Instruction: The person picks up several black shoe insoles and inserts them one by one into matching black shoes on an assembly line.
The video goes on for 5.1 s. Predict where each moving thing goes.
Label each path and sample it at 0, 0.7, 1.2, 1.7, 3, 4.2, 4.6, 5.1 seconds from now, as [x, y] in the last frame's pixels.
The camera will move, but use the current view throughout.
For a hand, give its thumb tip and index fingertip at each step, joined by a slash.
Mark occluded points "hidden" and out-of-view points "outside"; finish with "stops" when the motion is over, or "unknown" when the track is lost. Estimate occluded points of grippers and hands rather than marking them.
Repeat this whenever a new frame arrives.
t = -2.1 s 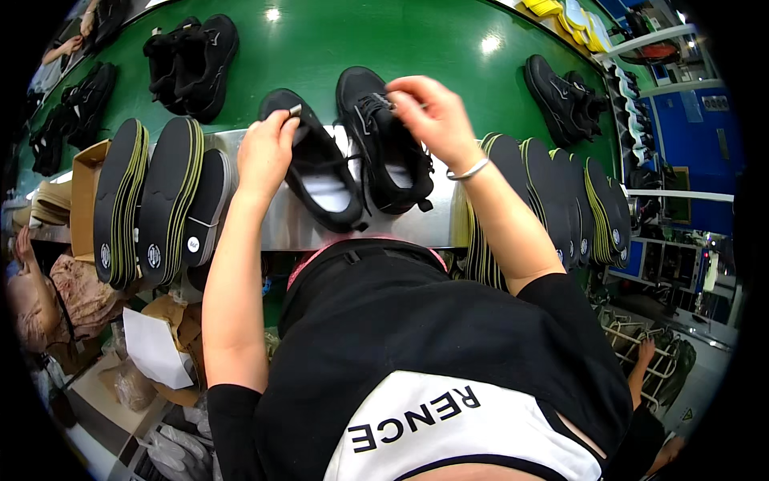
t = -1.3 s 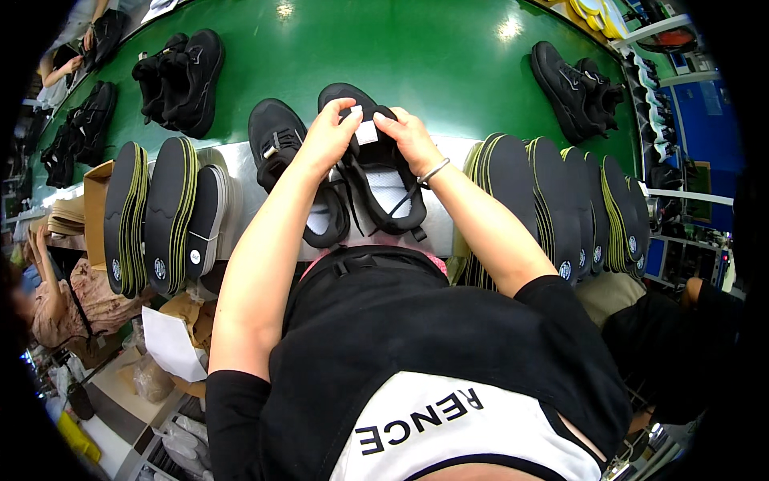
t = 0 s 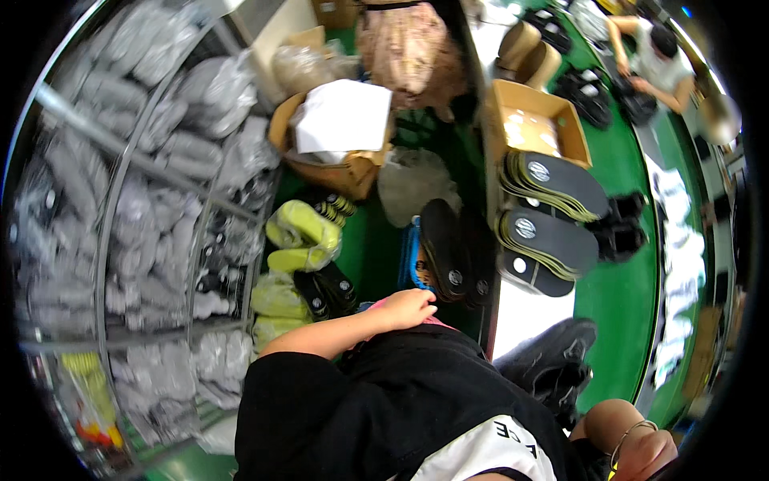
left hand: [434, 309]/[432, 302] [325, 374]/[329, 379] [311, 369]/[317, 370] [331, 407]/[338, 405] [293, 417]/[300, 416] [302, 413]/[306, 412] [279, 419]/[279, 419] [263, 401]/[268, 404]

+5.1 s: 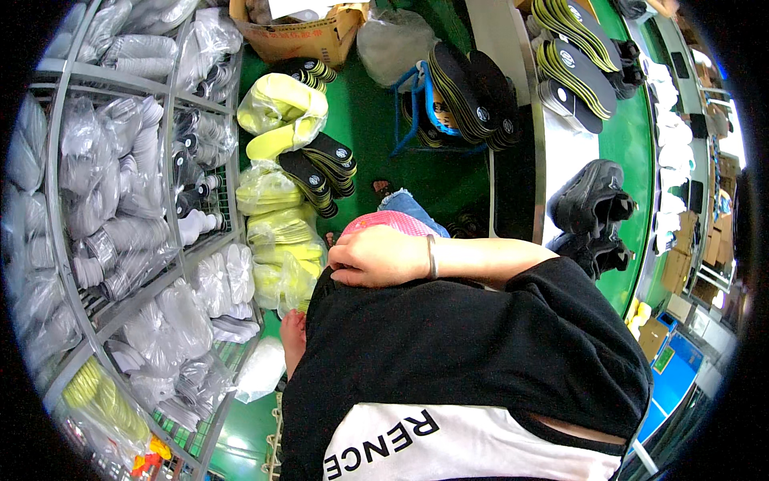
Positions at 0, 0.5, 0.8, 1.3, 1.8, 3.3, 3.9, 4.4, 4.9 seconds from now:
bunch of black insoles: hidden hidden hidden hidden hidden [294, 156] [268, 171] [217, 171] [341, 94]
bunch of black insoles: hidden hidden hidden [276, 59] [278, 51] [294, 58] [255, 70] [222, 142] [455, 85]
left hand: [291, 313]/[297, 314] [306, 319]/[311, 319] [317, 319]/[320, 319] [307, 302]/[315, 305] [314, 205]/[324, 215] [296, 146]/[299, 155] [285, 169]/[285, 167] [278, 186]/[276, 170] [388, 152]/[391, 132]
right hand: [340, 280]/[342, 265] [337, 273]/[340, 260] [329, 227]/[332, 220] [339, 103]/[347, 104] [305, 81]/[315, 75] [328, 81]/[326, 78] [329, 114]/[320, 108] [346, 199]/[350, 153] [489, 170]/[481, 149]

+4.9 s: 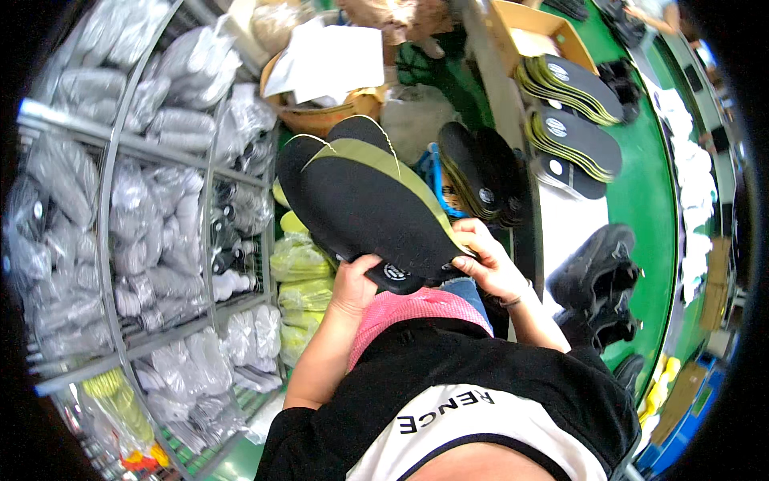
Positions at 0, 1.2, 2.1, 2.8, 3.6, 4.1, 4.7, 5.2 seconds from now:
black sneaker: [595, 267] [595, 267] [595, 267] [595, 267] [595, 267] [614, 265] [592, 269] [587, 263]
bunch of black insoles: [330, 198] [434, 214] [606, 377] [565, 394] [566, 404] hidden hidden hidden
bunch of black insoles: [379, 210] [384, 361] [601, 453] [546, 452] [566, 432] hidden hidden hidden
black insole with yellow underside: hidden hidden hidden hidden [560, 412] [632, 352] [600, 304] [594, 293]
left hand: [368, 250]/[375, 230] [397, 263]/[420, 257] [585, 390]/[594, 375] [565, 403]/[572, 384] [637, 294]/[636, 295] [606, 286]/[615, 286] [630, 273]/[621, 267] [625, 265]/[614, 268]
right hand: [453, 265]/[446, 246] [450, 348]/[451, 334] [568, 455]/[575, 444] [521, 448]/[516, 454] [572, 401]/[564, 421] [615, 379]/[623, 377] [596, 316]/[596, 321] [576, 309]/[589, 316]

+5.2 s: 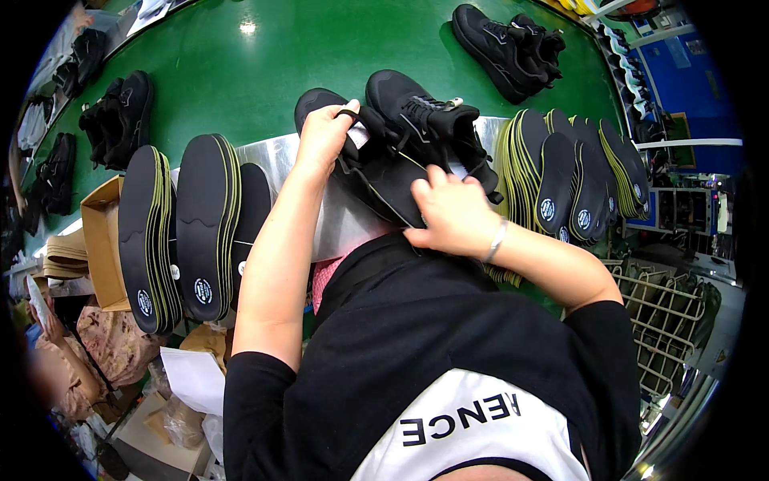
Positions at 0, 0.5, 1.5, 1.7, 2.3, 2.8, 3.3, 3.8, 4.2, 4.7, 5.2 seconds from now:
black sneaker: [353, 159] [353, 160] [360, 155] [360, 156] [330, 144] stops
black sneaker: [433, 130] [433, 130] [433, 130] [433, 130] [448, 151] [445, 145] [446, 147] [436, 143] [428, 136] stops
black insole with yellow underside: [394, 186] [374, 173] [375, 179] [376, 180] hidden hidden hidden hidden [361, 194] stops
black insole with yellow underside: hidden hidden hidden hidden hidden hidden [581, 192] [609, 169] [531, 188] [529, 190] [539, 192]
black sneaker: hidden hidden [194, 82] [194, 82] [194, 82] [194, 82] [194, 82] [194, 82] [194, 82] [194, 79] [225, 64]
left hand: [355, 103]/[359, 117] [355, 102]/[360, 118] [353, 105]/[358, 119] [353, 104]/[358, 118] [412, 113]/[408, 69] [443, 124]/[442, 100] [448, 132]/[453, 101] [441, 106]/[433, 97] [277, 21]/[258, 20] [192, 91]/[180, 99] outside
right hand: [414, 227]/[426, 195] [386, 192]/[391, 186] [405, 225]/[402, 215] [405, 228]/[402, 215] [478, 163]/[486, 154] [516, 38]/[493, 51] [576, 184]/[594, 189] [613, 172]/[615, 179] [567, 198]/[554, 212] [570, 200]/[548, 209] [579, 222]/[557, 219]

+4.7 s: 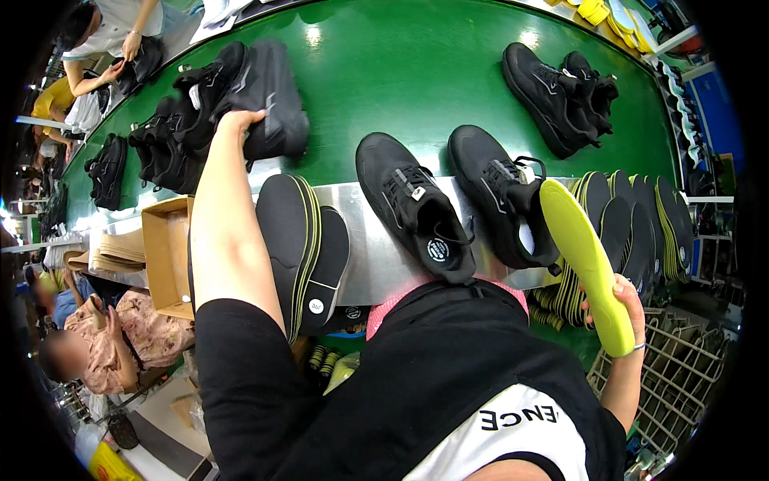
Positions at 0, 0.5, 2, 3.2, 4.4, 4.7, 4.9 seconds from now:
black insole with yellow underside: [586, 267] [594, 273] [525, 237] [516, 234] [512, 229] [511, 228] [514, 252]
black sneaker: [267, 102] [306, 102] [299, 96] stops
left hand: [265, 116]/[251, 120] [302, 27]/[298, 22] [510, 166]/[510, 156] [511, 173]/[515, 161] [510, 187]/[513, 174] [497, 176]/[491, 151] [495, 172]/[489, 156]
right hand: [619, 284]/[599, 285] [622, 307]/[605, 297] [520, 236]/[529, 225] [519, 238]/[516, 231] [497, 207]/[494, 200] [472, 188]/[469, 173] [503, 231]/[494, 224]

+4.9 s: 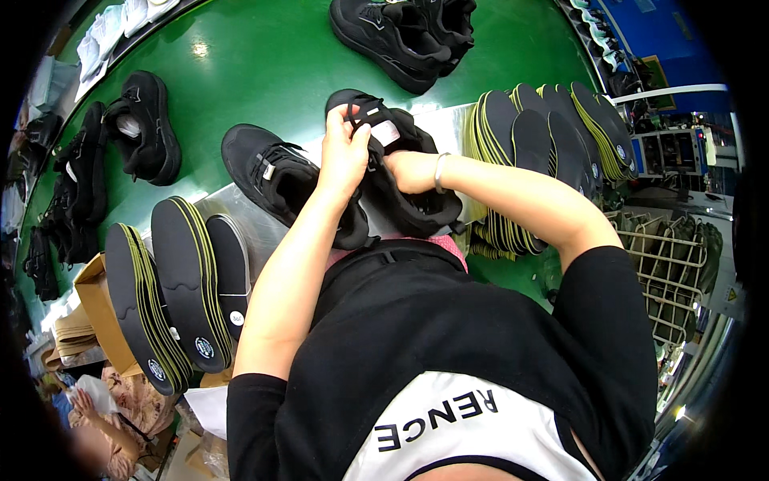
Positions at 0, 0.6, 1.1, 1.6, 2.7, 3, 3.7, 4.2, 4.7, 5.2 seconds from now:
black sneaker: [282, 178] [282, 178] [282, 178] [267, 148] [202, 79] stops
black sneaker: [390, 159] [391, 162] [397, 166] [338, 152] [249, 65] stops
black insole with yellow underside: [417, 202] [411, 185] [414, 194] [359, 180] hidden hidden hidden hidden hidden hidden
black sneaker: [387, 46] [387, 46] [387, 46] [387, 46] [374, 32] [373, 80] [370, 129] [374, 138] [358, 165] [359, 164]
black sneaker: [447, 26] [447, 26] [447, 26] [447, 26] [431, 6] [434, 69] [430, 116] stops
left hand: [364, 125]/[355, 110] [375, 135]/[365, 113] [376, 149]/[358, 131] [348, 168]/[296, 167] [323, 151]/[309, 137] [353, 139]/[326, 121] [393, 170]/[395, 149] [373, 139]/[343, 89] [342, 121]/[339, 108] [343, 122]/[338, 107]
right hand: [396, 184]/[387, 179] [424, 238]/[422, 213] [427, 199]/[430, 181] [380, 177]/[387, 170] [421, 81]/[417, 58] [410, 141]/[419, 119] [437, 206]/[438, 180] [393, 143]/[388, 104] [367, 115]/[365, 124] [368, 111]/[362, 121]

